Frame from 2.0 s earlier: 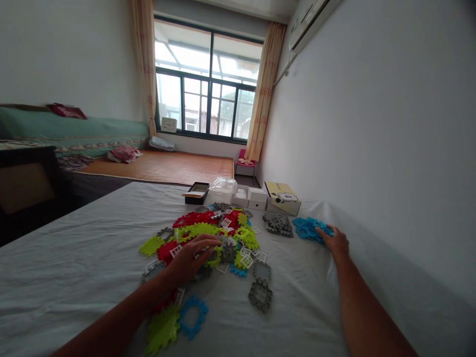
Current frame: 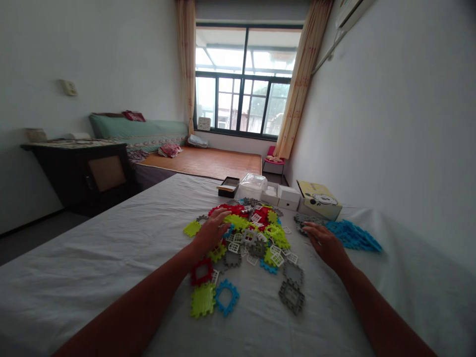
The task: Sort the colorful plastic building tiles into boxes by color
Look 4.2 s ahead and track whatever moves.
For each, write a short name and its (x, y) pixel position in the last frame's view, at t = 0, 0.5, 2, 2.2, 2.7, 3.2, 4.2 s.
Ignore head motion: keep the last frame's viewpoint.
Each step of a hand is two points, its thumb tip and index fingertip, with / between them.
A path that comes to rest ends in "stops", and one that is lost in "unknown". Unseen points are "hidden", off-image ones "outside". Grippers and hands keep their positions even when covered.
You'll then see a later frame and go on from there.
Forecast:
small blue frame tile: (269, 266) (269, 266) (269, 266) (269, 266) (264, 264) (285, 228) (271, 237)
left hand: (229, 224)/(234, 214) (241, 231)/(247, 225) (242, 249)/(250, 241) (252, 254)/(259, 252) (258, 275)/(261, 269) (257, 250)/(262, 245) (246, 245)/(247, 246)
right hand: (310, 235)/(302, 230) (284, 239)/(279, 235) (275, 264)/(271, 251) (275, 260)/(268, 249) (278, 248)/(274, 242) (298, 232)/(292, 229) (268, 257)/(262, 240)

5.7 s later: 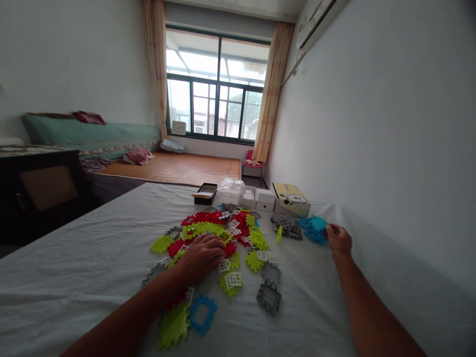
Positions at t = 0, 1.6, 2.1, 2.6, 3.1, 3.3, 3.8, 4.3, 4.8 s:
blue square frame tile: (202, 314) (222, 262) (276, 219) (331, 231) hidden hidden hidden hidden hidden
left hand: (225, 258)/(227, 260) (224, 265)/(224, 270) (228, 262)/(234, 257) (209, 237)/(215, 235) (217, 260)/(223, 249) (217, 260)/(223, 250) (217, 257)/(222, 252) stops
right hand: (326, 223)/(325, 223) (240, 266)/(237, 263) (280, 226)/(276, 226) (327, 227)/(337, 226) (265, 244)/(262, 234) (255, 255)/(248, 246) (308, 228)/(308, 238) (307, 229)/(307, 236) (259, 244)/(256, 243)

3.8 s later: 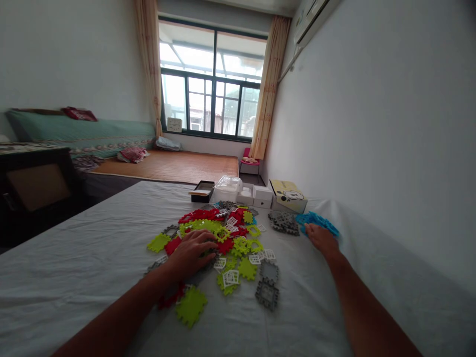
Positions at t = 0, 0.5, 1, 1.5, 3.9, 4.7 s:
green rectangular frame tile: hidden hidden hidden hidden (370, 256) (378, 271)
left hand: (214, 255)/(219, 250) (214, 254)/(219, 250) (214, 252)/(217, 251) (206, 233)/(211, 235) (191, 235)/(194, 229) (200, 238)/(206, 235)
right hand: (304, 224)/(304, 233) (304, 225)/(303, 232) (257, 241)/(253, 240) (260, 248)/(255, 243) (382, 261)/(377, 264) (329, 247)/(326, 237)

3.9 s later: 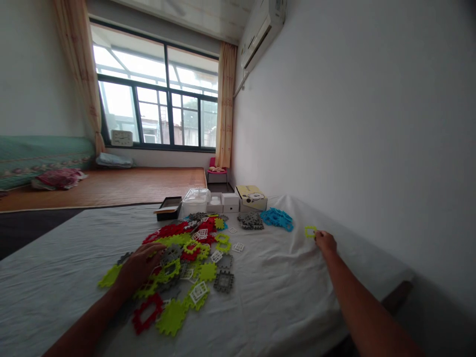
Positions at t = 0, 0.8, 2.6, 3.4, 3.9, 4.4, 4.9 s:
green rectangular frame tile: (310, 231) (315, 240) (315, 240) hidden hidden hidden hidden
green rectangular frame tile: (223, 247) (223, 247) (280, 223) (293, 234) (304, 243) (304, 243) hidden
green frame tile: (222, 238) (222, 238) (222, 238) (222, 238) (222, 238) (211, 249) (306, 233)
left hand: (163, 253)/(166, 248) (174, 254)/(180, 250) (179, 256)/(185, 254) (143, 244)/(148, 238) (150, 244)/(158, 242) (153, 254)/(159, 248) (155, 252)/(160, 246)
right hand: (318, 233)/(316, 236) (284, 232)/(282, 226) (287, 225)/(287, 222) (305, 237)/(301, 232) (274, 230)/(272, 224) (226, 248)/(224, 252) (313, 230)/(312, 230)

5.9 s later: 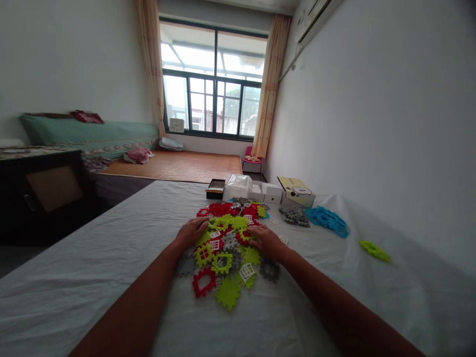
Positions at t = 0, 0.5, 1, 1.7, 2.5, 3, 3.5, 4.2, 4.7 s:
green toothed frame tile: (245, 235) (297, 213) (378, 245) (373, 248) (373, 248) (373, 248) hidden hidden hidden
green square frame tile: (222, 263) (222, 263) (222, 263) (222, 263) (248, 233) (325, 217) (374, 246) stops
solid green square tile: (228, 292) (228, 292) (228, 292) (228, 292) (248, 244) (251, 239) (251, 239) (248, 238) (317, 214)
right hand: (250, 242)/(245, 230) (300, 216)/(298, 211) (389, 247)/(391, 248) (255, 266)/(248, 251) (247, 238)/(249, 219) (330, 220)/(335, 214) (387, 243)/(392, 237) (253, 251)/(248, 233) (320, 216)/(320, 209)

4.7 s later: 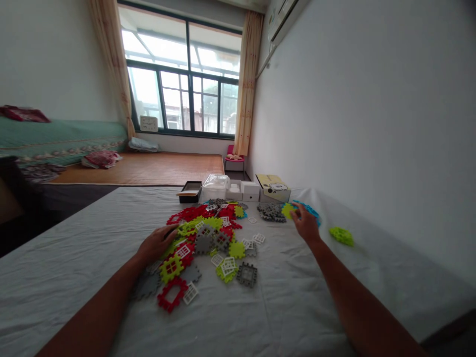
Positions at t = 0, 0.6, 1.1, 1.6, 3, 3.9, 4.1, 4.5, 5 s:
solid green square tile: (289, 211) (342, 238) (340, 234) (344, 239) hidden hidden hidden hidden hidden
small solid green tile: (237, 250) (237, 250) (237, 250) (237, 250) (343, 222) (343, 236) stops
white window lattice piece: (251, 249) (251, 249) (251, 249) (251, 249) (251, 249) (250, 249) (253, 248) (259, 240) (259, 238)
right hand: (292, 213)/(292, 205) (359, 237)/(362, 231) (340, 235)/(340, 228) (246, 259)/(239, 244) (349, 225)/(348, 222) (249, 255)/(244, 244) (248, 256)/(245, 247) (259, 238)/(256, 233) (272, 228)/(268, 226)

